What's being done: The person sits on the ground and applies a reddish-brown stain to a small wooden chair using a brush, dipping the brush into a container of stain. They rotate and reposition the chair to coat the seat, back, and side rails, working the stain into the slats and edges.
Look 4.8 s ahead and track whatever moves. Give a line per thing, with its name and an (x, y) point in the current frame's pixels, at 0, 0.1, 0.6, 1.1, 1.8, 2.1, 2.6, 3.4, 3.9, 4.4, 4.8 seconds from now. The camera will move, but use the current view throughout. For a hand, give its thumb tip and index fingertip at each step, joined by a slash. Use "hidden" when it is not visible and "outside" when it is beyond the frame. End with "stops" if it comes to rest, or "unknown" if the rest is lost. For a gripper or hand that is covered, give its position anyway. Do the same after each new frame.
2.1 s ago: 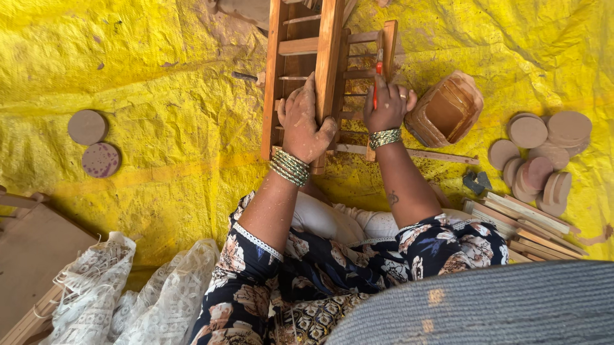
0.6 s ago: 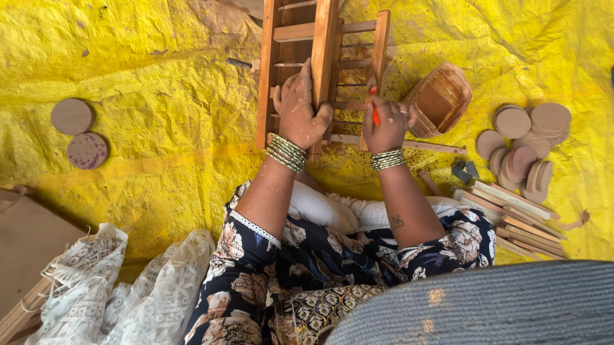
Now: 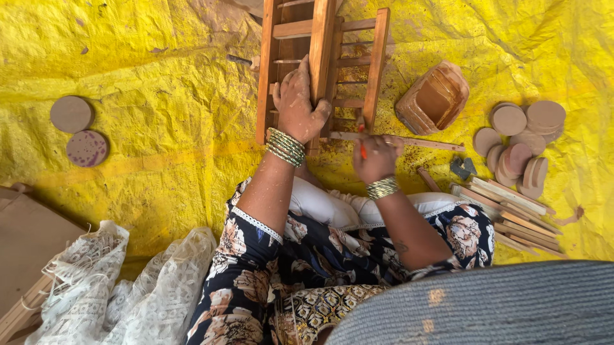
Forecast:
small stained wooden chair: (322, 65) (321, 66) (322, 71) (325, 70) (340, 67) (337, 67) (317, 63) (319, 74) (339, 74) stops
orange-handled paintbrush: (362, 136) (366, 135) (376, 137) (364, 160) (366, 162) (383, 162) (358, 170) (382, 161) (407, 160) (415, 158) (407, 156)
left hand: (324, 106)/(303, 57) (324, 106)/(303, 57) (324, 112)/(304, 62) (325, 112)/(307, 62) (330, 109)/(311, 60) (319, 108)/(299, 64) (278, 99)/(254, 79) (292, 93)/(245, 73) (316, 99)/(272, 76) (319, 99)/(275, 76) (324, 99)/(276, 78)
right hand: (357, 141)/(359, 137) (362, 145)/(364, 137) (371, 150)/(374, 141) (362, 168)/(364, 164) (367, 171)/(367, 167) (382, 172)/(381, 169) (365, 192)/(360, 183) (387, 162)/(379, 158) (416, 159)/(411, 159) (429, 154)/(424, 156) (418, 155)/(412, 155)

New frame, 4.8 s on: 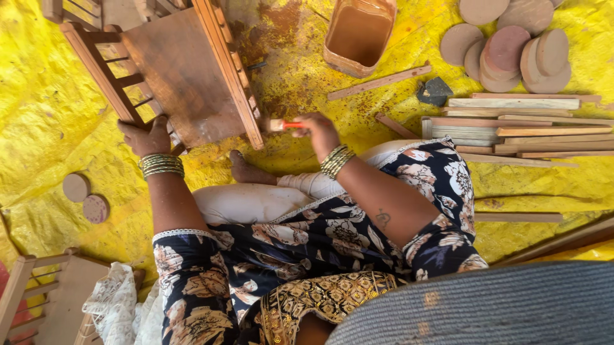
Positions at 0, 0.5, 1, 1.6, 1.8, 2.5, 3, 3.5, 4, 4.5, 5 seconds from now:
small stained wooden chair: (182, 77) (181, 76) (178, 78) (182, 77) (183, 79) (183, 77) (179, 83) (159, 94) (131, 103) (130, 111) (128, 113)
orange-handled paintbrush: (290, 125) (293, 117) (283, 121) (270, 145) (269, 143) (279, 132) (269, 143) (262, 171) (241, 167) (235, 175) (239, 173)
left hand: (167, 111)/(110, 116) (164, 112)/(107, 116) (162, 112)/(104, 116) (160, 111)/(104, 117) (160, 111)/(103, 117) (159, 110)/(104, 116) (156, 111)/(101, 118) (140, 118)/(88, 127) (118, 122)/(82, 131) (117, 125)/(82, 133) (115, 126)/(79, 133)
right hand: (302, 117)/(296, 120) (296, 114)/(293, 111) (288, 131)/(285, 121) (280, 147)/(274, 143) (273, 151)/(270, 146) (283, 143)/(281, 136) (274, 150)/(273, 144) (268, 184)/(269, 181) (253, 190)/(251, 185) (247, 195)/(247, 191) (250, 193)/(251, 188)

